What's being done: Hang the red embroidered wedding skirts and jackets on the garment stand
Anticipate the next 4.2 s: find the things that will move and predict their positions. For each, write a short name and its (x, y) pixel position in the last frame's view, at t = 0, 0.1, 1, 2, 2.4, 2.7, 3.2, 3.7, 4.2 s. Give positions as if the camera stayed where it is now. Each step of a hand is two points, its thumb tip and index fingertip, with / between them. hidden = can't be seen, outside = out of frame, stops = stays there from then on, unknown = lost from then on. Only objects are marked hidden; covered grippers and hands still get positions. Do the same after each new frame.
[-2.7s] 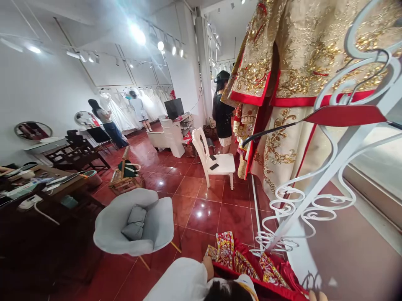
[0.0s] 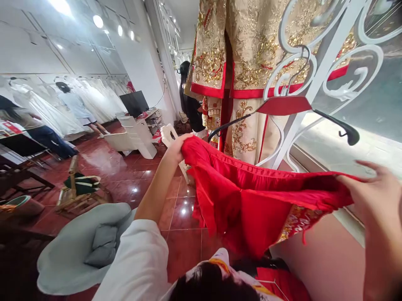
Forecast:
red embroidered pleated skirt: (258, 201) (260, 200) (268, 193) (255, 194) (260, 190) (260, 186) (254, 177) (254, 176) (250, 179)
right hand: (332, 176)/(351, 162) (339, 172)/(367, 153) unknown

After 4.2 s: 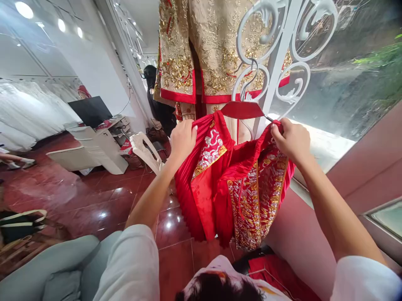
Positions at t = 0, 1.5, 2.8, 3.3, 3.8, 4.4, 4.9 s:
red embroidered pleated skirt: (231, 180) (232, 191) (229, 175) (227, 190) (247, 193) (239, 184) (241, 182)
left hand: (194, 129)/(193, 125) (173, 141)/(180, 138) (173, 72)/(165, 81) (157, 93)/(156, 97) (223, 163)/(226, 154) (195, 134)/(190, 133) (205, 138)/(199, 125)
right hand: (273, 128)/(277, 132) (278, 128)/(287, 137) (275, 132)/(266, 117) (282, 132)/(271, 116) (286, 127)/(275, 113) (277, 129)/(267, 115) (303, 111)/(285, 128)

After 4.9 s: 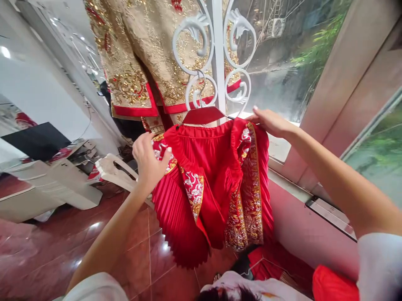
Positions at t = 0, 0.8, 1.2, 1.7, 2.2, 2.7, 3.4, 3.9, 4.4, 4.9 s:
red embroidered pleated skirt: (214, 184) (217, 184) (218, 181) (226, 179) (225, 176) (215, 178) (219, 179) (218, 176) (216, 182) (221, 184)
left hand: (170, 149)/(161, 137) (241, 123)/(237, 123) (238, 114)/(233, 122) (245, 121)/(242, 104) (234, 113)/(240, 108) (232, 115)/(235, 118) (234, 107)/(237, 113) (235, 113)/(235, 114) (233, 115)/(235, 117) (237, 113)/(236, 117)
right hand: (250, 109)/(241, 126) (253, 149)/(246, 147) (257, 105)/(253, 107) (277, 82)/(270, 83) (279, 86)/(272, 86) (257, 120)/(255, 109) (263, 102)/(262, 108) (256, 104)/(255, 110) (259, 133)/(252, 126) (264, 131)/(255, 129)

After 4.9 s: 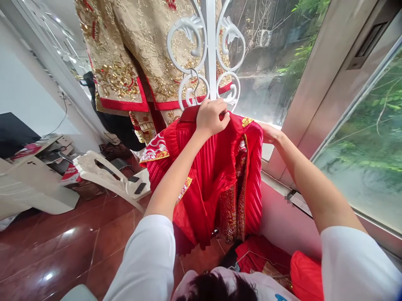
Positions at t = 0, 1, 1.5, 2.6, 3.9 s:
red embroidered pleated skirt: (210, 180) (223, 172) (211, 184) (214, 174) (204, 181)
left hand: (226, 112)/(226, 116) (229, 111)/(227, 115) (221, 134)/(225, 126) (208, 163)/(210, 165) (168, 127)/(168, 125)
right hand: (250, 130)/(242, 128) (276, 95)/(265, 99) (251, 142)/(245, 128) (206, 158)/(206, 164) (229, 111)/(232, 119)

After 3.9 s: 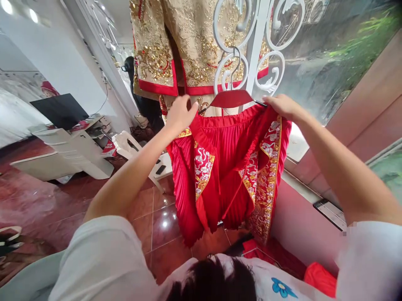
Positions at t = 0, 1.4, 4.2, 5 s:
red embroidered pleated skirt: (226, 171) (226, 163) (225, 161) (226, 166)
left hand: (199, 112)/(198, 110) (217, 192)/(217, 188) (228, 188)/(232, 190) (215, 145)/(214, 148)
right hand: (265, 99)/(266, 109) (239, 174)/(237, 181) (222, 159)/(221, 165) (238, 146)/(238, 150)

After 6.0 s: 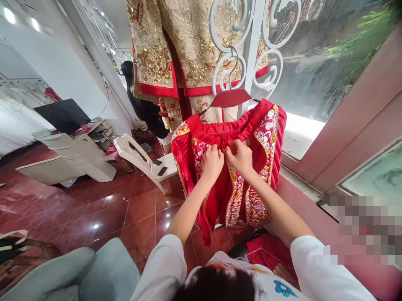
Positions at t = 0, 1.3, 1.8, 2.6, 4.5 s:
left hand: (217, 152)/(218, 149) (227, 165)/(225, 159) (217, 170)/(218, 171) (226, 171)/(226, 171) (213, 165)/(213, 164)
right hand: (229, 148)/(230, 149) (227, 165)/(225, 170) (238, 169)/(238, 173) (229, 170)/(234, 172) (230, 172)/(234, 172)

